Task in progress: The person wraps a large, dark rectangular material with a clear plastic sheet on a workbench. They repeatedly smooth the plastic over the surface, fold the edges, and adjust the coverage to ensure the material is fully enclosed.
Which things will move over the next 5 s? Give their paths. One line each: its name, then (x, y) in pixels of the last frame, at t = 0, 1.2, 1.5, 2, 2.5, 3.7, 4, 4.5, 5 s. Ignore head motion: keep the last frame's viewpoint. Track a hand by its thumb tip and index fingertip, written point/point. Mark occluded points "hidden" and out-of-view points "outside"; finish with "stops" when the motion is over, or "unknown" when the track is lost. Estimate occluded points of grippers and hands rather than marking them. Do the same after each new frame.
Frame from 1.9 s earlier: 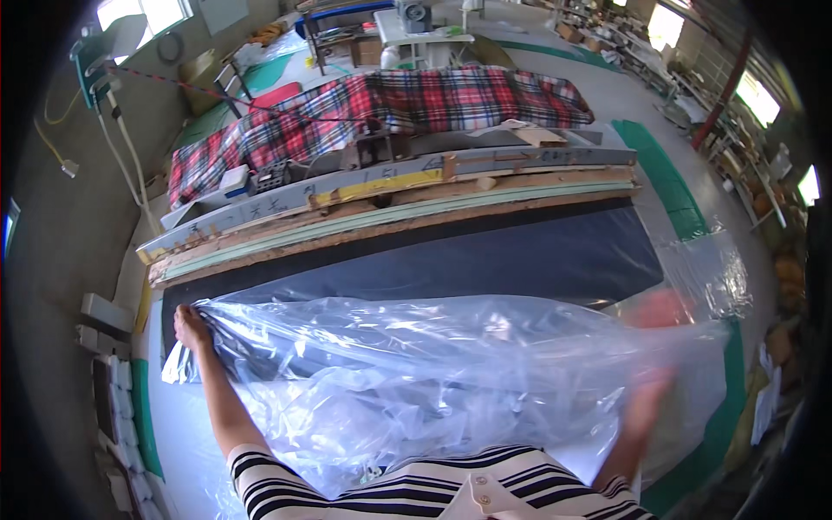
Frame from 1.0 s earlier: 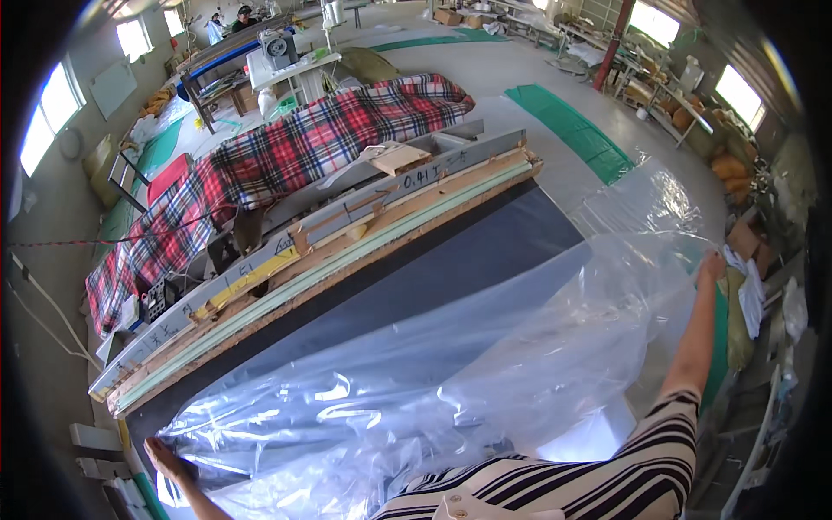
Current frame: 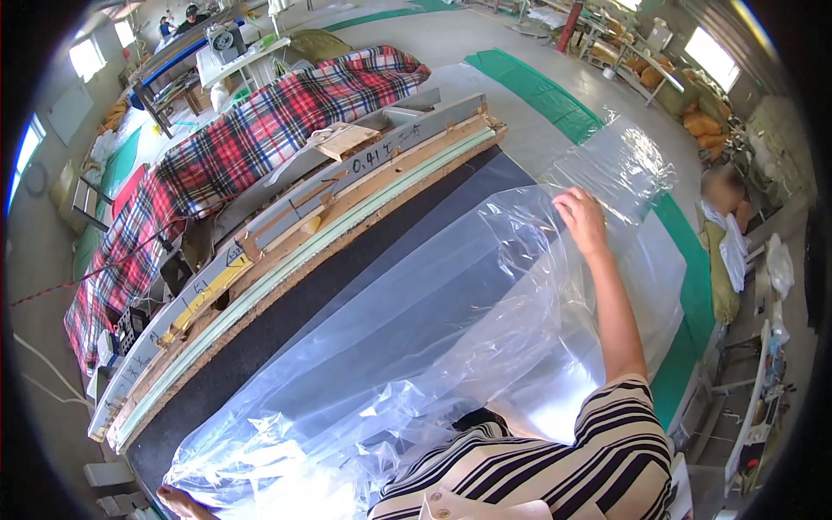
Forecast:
clear plastic sheet: (416, 357) (381, 372) (327, 403) (258, 402) (298, 401) (341, 403) (372, 388) (344, 400) (374, 394)
left hand: (160, 485)/(160, 487) (172, 503)/(172, 503) (176, 506)/(170, 501) (104, 458)/(107, 458) (132, 433)/(129, 442) (275, 380)/(274, 374) (243, 429)/(243, 428) (191, 423)/(192, 431) (205, 418)/(205, 420)
right hand: (561, 206)/(561, 204) (479, 203)/(480, 190) (471, 193)/(467, 182) (531, 111)/(532, 108) (508, 140)/(512, 138) (376, 315)/(360, 289) (459, 263)/(453, 230) (510, 359)/(501, 353) (517, 284)/(508, 268)

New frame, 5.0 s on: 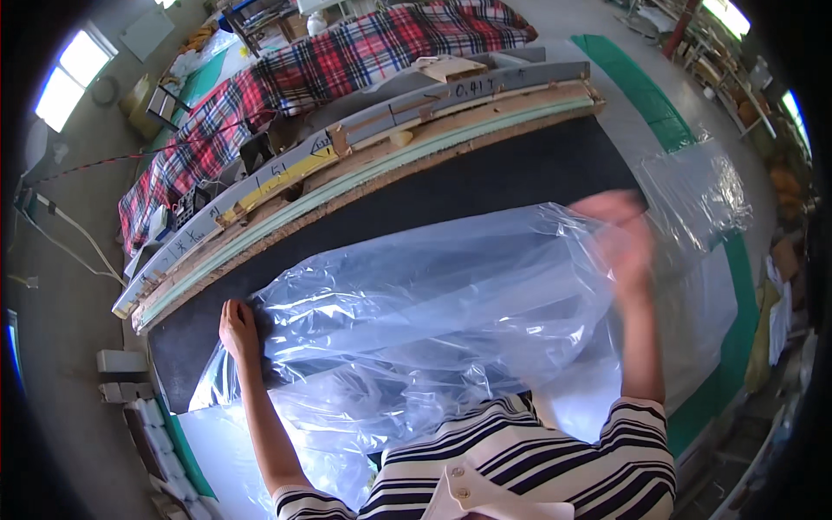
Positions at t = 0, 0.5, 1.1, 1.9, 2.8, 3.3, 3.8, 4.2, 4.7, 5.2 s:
clear plastic sheet: (416, 325) (403, 326) (401, 307) (386, 305) (388, 293) (357, 307) (347, 296) (340, 297) (405, 332) (492, 340)
left hand: (239, 308)/(238, 311) (233, 322)/(232, 326) (232, 326)/(231, 330) (233, 315)/(232, 319) (240, 302)/(239, 306) (210, 291)/(209, 295) (212, 268)/(203, 270) (206, 283)/(195, 281) (279, 418)/(264, 407) (336, 349)/(329, 336)
right hand: (592, 237)/(587, 218) (500, 240)/(494, 218) (545, 199)/(548, 197) (515, 182)/(516, 179) (510, 165)/(509, 155) (505, 144)/(507, 144) (491, 130)/(496, 132) (492, 128)/(498, 131) (492, 167)/(498, 166) (515, 173)/(511, 166)

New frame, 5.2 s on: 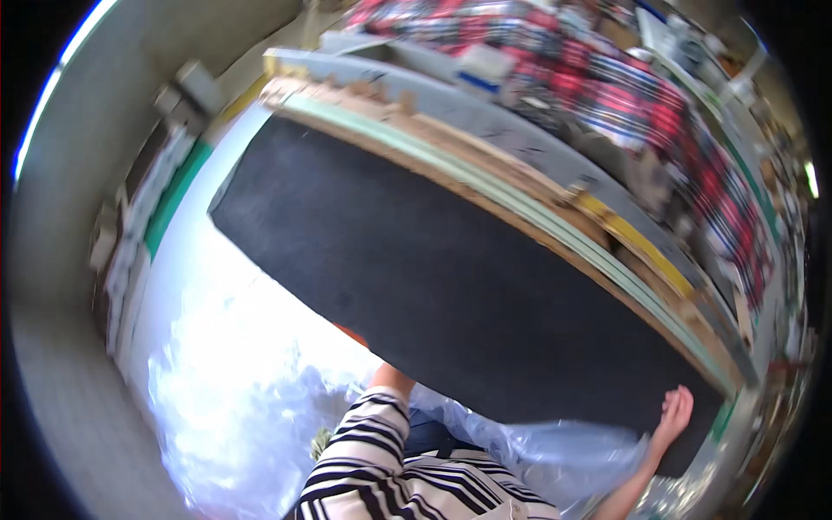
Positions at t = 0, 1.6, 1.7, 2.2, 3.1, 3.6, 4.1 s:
clear plastic sheet: hidden (558, 476) (572, 468) (571, 478) (599, 475) (602, 493) (637, 510)
left hand: (417, 320)/(422, 302) (417, 363)/(427, 347) (403, 374)/(423, 358) (404, 363)/(420, 350) (531, 417)/(534, 410) (572, 486)/(576, 486) (503, 433)/(500, 429)
right hand: (678, 391)/(679, 382) (597, 448)/(593, 443) (612, 470)/(604, 473) (611, 519)/(611, 518) (585, 480)/(585, 478) (582, 494)/(580, 490) unknown

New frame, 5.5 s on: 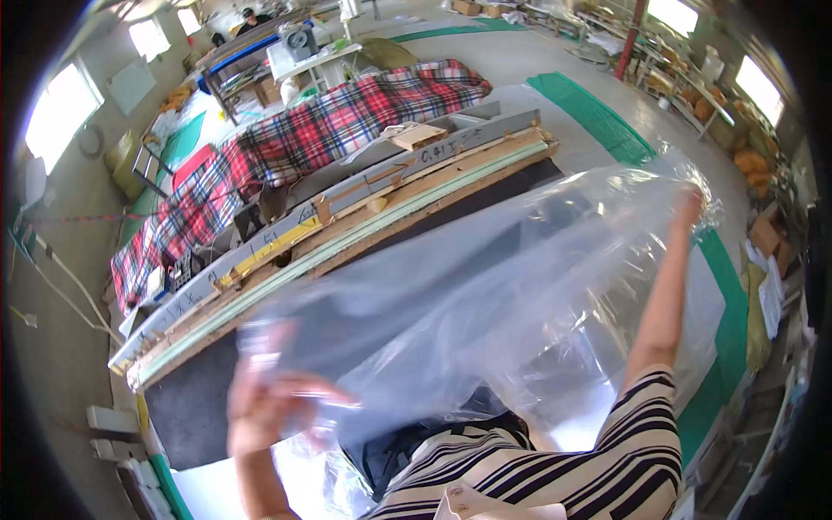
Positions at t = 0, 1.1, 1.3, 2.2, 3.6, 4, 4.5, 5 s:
clear plastic sheet: (481, 305) (331, 372) (343, 350) (483, 305) (342, 363) (270, 402) (304, 442) (303, 441)
left hand: (265, 383)/(256, 330) (214, 411)/(197, 397) (201, 401)/(187, 389) (340, 349)/(330, 322) (476, 347)/(480, 320) (199, 448)/(202, 441) (247, 506)/(250, 505) (188, 445)/(181, 452)
right hand: (684, 191)/(679, 187) (510, 221)/(513, 201) (517, 211)/(524, 193) (620, 314)/(625, 309) (474, 174)/(461, 203) (332, 271)/(317, 245) (215, 450)/(197, 440) (235, 461)/(213, 448)

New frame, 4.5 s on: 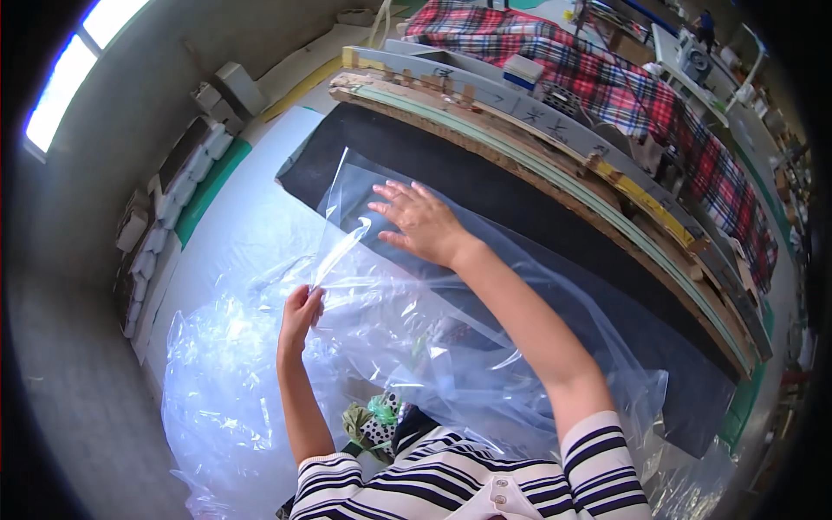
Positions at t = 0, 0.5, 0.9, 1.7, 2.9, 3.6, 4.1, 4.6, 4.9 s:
clear plastic sheet: (462, 325) (464, 324) (465, 333) (575, 379) (604, 375) (581, 352) (582, 288) (554, 309) (603, 308)
left hand: (321, 289)/(322, 289) (346, 189)/(328, 184) (344, 182)/(333, 186) (312, 155)/(306, 149) (292, 160)/(288, 160) (288, 163)/(292, 165) (350, 79)/(351, 80) (365, 107)/(350, 100) (451, 91)/(457, 63)
right hand: (389, 235)/(382, 207) (386, 261)/(380, 226) unknown

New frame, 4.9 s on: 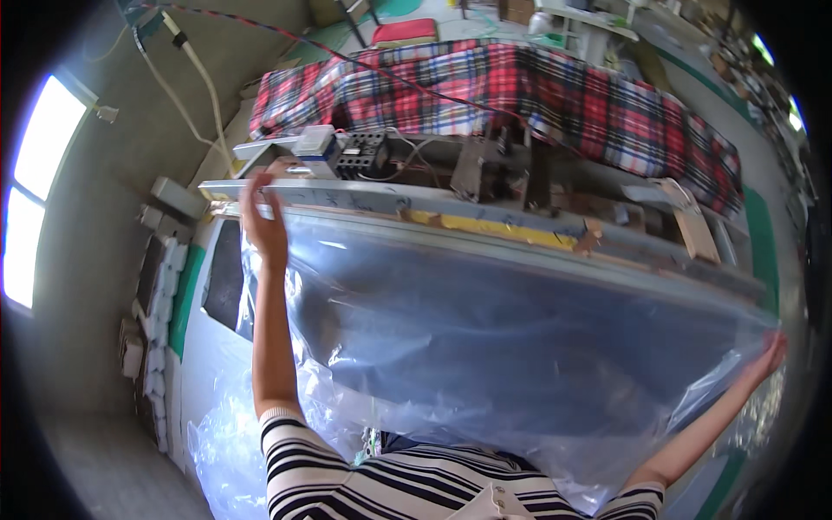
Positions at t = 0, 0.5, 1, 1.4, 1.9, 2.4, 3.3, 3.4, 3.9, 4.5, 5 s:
clear plastic sheet: (494, 344) (487, 383) (537, 411) (525, 377) (551, 410) (513, 370) (464, 363) (463, 371) (569, 409) (554, 389) (544, 384)
left hand: (274, 196)/(262, 172) (224, 240)/(234, 219) (476, 315)/(472, 328) (286, 293)/(280, 301) (227, 262)/(227, 261) (268, 248)/(268, 242) (253, 262)/(253, 263) (253, 259)/(253, 257) (251, 260)/(250, 258) (225, 290)/(225, 287) (231, 286)/(228, 283)
right hand: (778, 338)/(781, 333) (587, 315)/(586, 307) (633, 375)/(642, 362) (629, 374)/(634, 366) (727, 377)/(729, 377) (754, 351)/(758, 344) (394, 441)/(393, 434) (469, 495)/(467, 489) (758, 425)/(759, 426) (676, 380)/(696, 363) (687, 346)/(697, 337)

